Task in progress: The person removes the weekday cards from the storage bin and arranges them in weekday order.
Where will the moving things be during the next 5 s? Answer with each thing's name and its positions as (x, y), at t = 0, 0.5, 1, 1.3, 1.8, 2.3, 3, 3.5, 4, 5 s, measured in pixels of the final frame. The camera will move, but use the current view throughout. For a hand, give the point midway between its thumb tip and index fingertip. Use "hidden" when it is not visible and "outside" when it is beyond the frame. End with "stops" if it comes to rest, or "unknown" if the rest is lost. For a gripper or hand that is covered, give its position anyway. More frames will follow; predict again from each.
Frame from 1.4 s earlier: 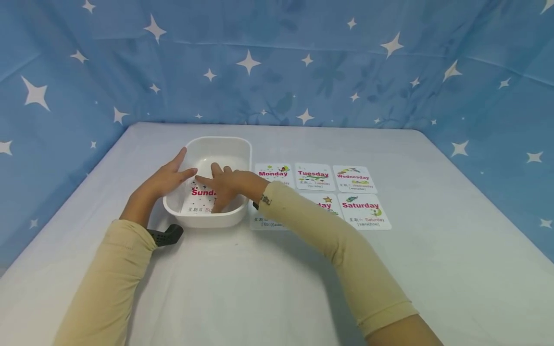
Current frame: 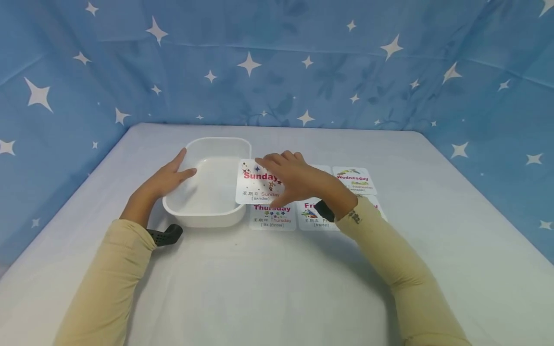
Sunday flashcard with stars: (261, 182) (300, 201) (314, 226) (325, 245) (326, 251) (325, 253) stops
right hand: (267, 183) (306, 204) (320, 227) (327, 243) (336, 258) (337, 263) (339, 266) stops

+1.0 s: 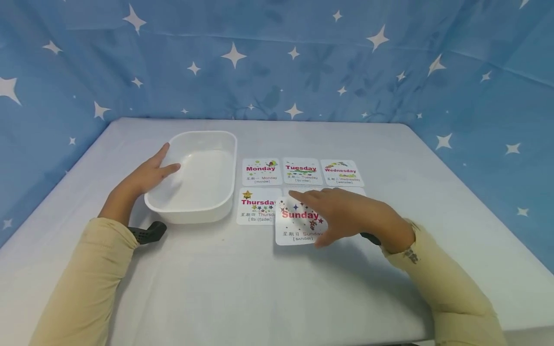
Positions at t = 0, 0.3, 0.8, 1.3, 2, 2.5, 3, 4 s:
Sunday flashcard with stars: (301, 220) (312, 238) (313, 245) (312, 246) stops
right hand: (306, 221) (314, 237) (323, 251) (324, 256) (326, 259) stops

